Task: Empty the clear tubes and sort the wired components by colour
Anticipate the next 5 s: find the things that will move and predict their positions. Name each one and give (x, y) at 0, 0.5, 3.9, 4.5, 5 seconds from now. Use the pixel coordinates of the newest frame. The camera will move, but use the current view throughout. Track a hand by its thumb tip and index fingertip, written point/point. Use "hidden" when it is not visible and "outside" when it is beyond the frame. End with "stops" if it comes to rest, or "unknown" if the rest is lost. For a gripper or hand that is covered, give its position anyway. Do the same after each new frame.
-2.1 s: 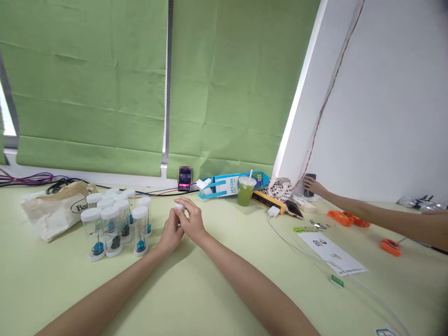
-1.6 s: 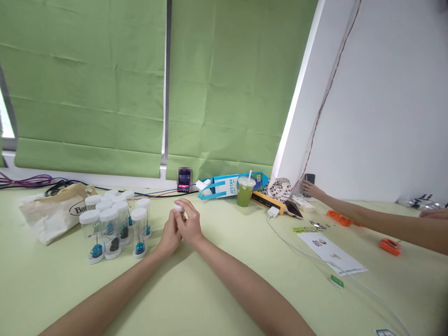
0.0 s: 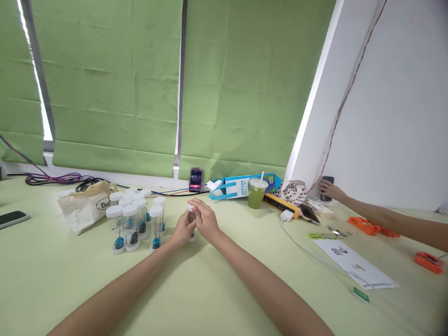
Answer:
bunch of clear tubes with white caps: (135, 219) (135, 219) (192, 214) (194, 208) (200, 202)
left hand: (200, 217)/(200, 218) (200, 217)/(200, 217) (182, 235)/(184, 198) (191, 227)/(196, 202) (200, 220)/(199, 196)
right hand: (196, 209)/(187, 203) (196, 210)/(189, 202) (196, 237)/(202, 197) (197, 230)/(198, 198) (201, 220)/(205, 193)

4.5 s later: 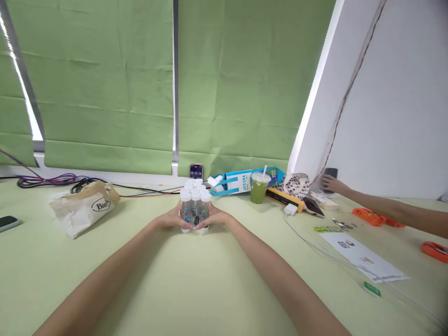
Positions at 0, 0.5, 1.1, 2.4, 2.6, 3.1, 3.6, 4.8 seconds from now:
bunch of clear tubes with white caps: (195, 206) (201, 200) (201, 199) (200, 199) (201, 199) (206, 199) stops
clear tube with white base: hidden hidden hidden hidden (181, 202) (193, 223) (203, 236) (198, 241)
white tube cap: hidden hidden hidden hidden (180, 190) (204, 214) (222, 235) (219, 238)
blue wired component: hidden hidden hidden hidden (181, 207) (187, 228) hidden hidden
left hand: (192, 226)/(197, 199) (202, 217)/(200, 193) (201, 217)/(187, 189) unknown
right hand: (198, 228)/(199, 195) (202, 218)/(206, 190) (207, 222)/(217, 191) (214, 216)/(219, 204) (215, 221)/(222, 203) (223, 225)/(221, 214) (216, 231)/(215, 236) (212, 236)/(212, 242)

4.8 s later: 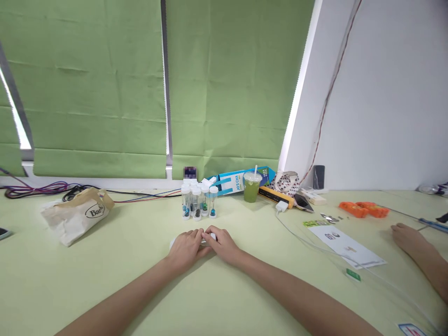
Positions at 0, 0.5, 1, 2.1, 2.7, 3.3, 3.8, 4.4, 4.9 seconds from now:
clear tube with white base: (193, 241) (192, 243) (192, 239) (170, 235) (174, 219) (162, 222) (155, 224) (163, 219) (164, 213)
white tube cap: (213, 237) (212, 239) (215, 233) (218, 239) (219, 238) (229, 228) (231, 218) (236, 233) (236, 233)
clear tube with white base: (213, 203) (213, 203) (213, 203) (213, 203) (213, 203) (213, 203) (213, 203) (212, 204) (217, 213)
white tube cap: (214, 189) (214, 189) (214, 189) (214, 189) (214, 189) (214, 189) (214, 189) (212, 190) (229, 208)
left hand: (209, 244)/(202, 241) (209, 245)/(200, 245) (204, 244)/(192, 242) (187, 242)/(187, 237) (177, 229)/(190, 231) (177, 221)/(179, 210) (170, 218)/(173, 207) (171, 227)/(175, 218) (172, 221)/(173, 216)
right hand: (206, 235)/(206, 241) (204, 237)/(207, 246) (211, 231)/(204, 233) (206, 244)/(205, 245) (208, 244)/(208, 243) (227, 215)/(226, 222) (229, 220)/(227, 217) (211, 200)/(209, 189) (225, 208)/(228, 204)

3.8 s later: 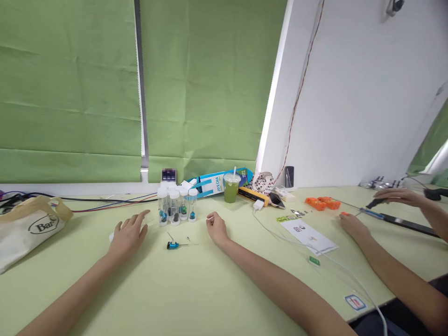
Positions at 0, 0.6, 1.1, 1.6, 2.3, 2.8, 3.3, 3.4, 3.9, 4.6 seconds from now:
clear tube with white base: (123, 233) (134, 227) (136, 220) (124, 221) stops
white tube cap: (210, 220) (213, 235) stops
clear tube with white base: (193, 205) (191, 207) (196, 216) (179, 232) (167, 235) (156, 230) (147, 227) (138, 223) (117, 220) (125, 222)
white tube cap: (193, 192) (191, 192) (208, 210) (197, 234) (192, 238) (193, 239) (196, 239) (197, 236) (212, 221) hidden
blue wired component: (193, 216) (192, 217) (189, 220) (166, 233) (157, 235) (163, 232) (174, 238) (175, 237) (173, 241) (173, 241)
left hand: (144, 225)/(148, 213) (145, 235)/(150, 225) (147, 228)/(148, 222) (169, 238)/(171, 230) (158, 221)/(154, 233) (152, 219)/(150, 227) (131, 217)/(131, 223) (128, 216)/(129, 221) (112, 219)/(116, 216) (143, 222)/(142, 217)
right hand: (209, 222)/(207, 219) (190, 203)/(188, 191) (204, 210)/(207, 206) (193, 223)/(194, 227) (183, 240)/(178, 230) (184, 242)/(180, 239) (186, 242)/(183, 240) (187, 238)/(185, 232) (210, 219)/(209, 222) (191, 228)/(190, 229)

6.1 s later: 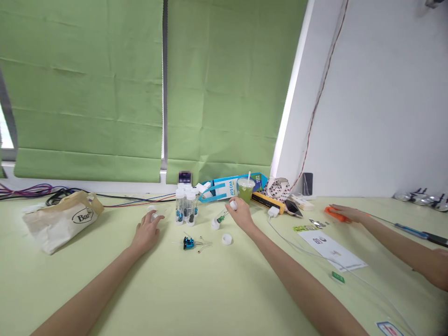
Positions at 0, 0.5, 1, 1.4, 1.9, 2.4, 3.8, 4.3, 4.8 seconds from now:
white tube cap: (227, 239) (227, 239) (232, 223) stops
clear tube with white base: (223, 217) (232, 221) (235, 213) (201, 232) (201, 235) (192, 230) hidden (135, 215) (131, 222)
white tube cap: (233, 205) (241, 204) (249, 202) (217, 235) (218, 237) (214, 235) (228, 236) (238, 215) (238, 221)
green wired component: (221, 219) (230, 228) (234, 214) (192, 233) (193, 234) (183, 231) (205, 234) stops
left hand: (154, 229)/(163, 218) (156, 229)/(165, 220) (168, 222)/(169, 214) (193, 234)/(195, 225) (193, 232)/(193, 230) (179, 221)/(181, 230) unknown
right hand: (228, 205)/(229, 204) (237, 205)/(235, 206) (243, 200)/(245, 201) (215, 221)/(214, 229) (218, 224)/(214, 230) (214, 220)/(211, 224) (218, 227)/(216, 236) (236, 208)/(234, 215) (235, 217)/(237, 219)

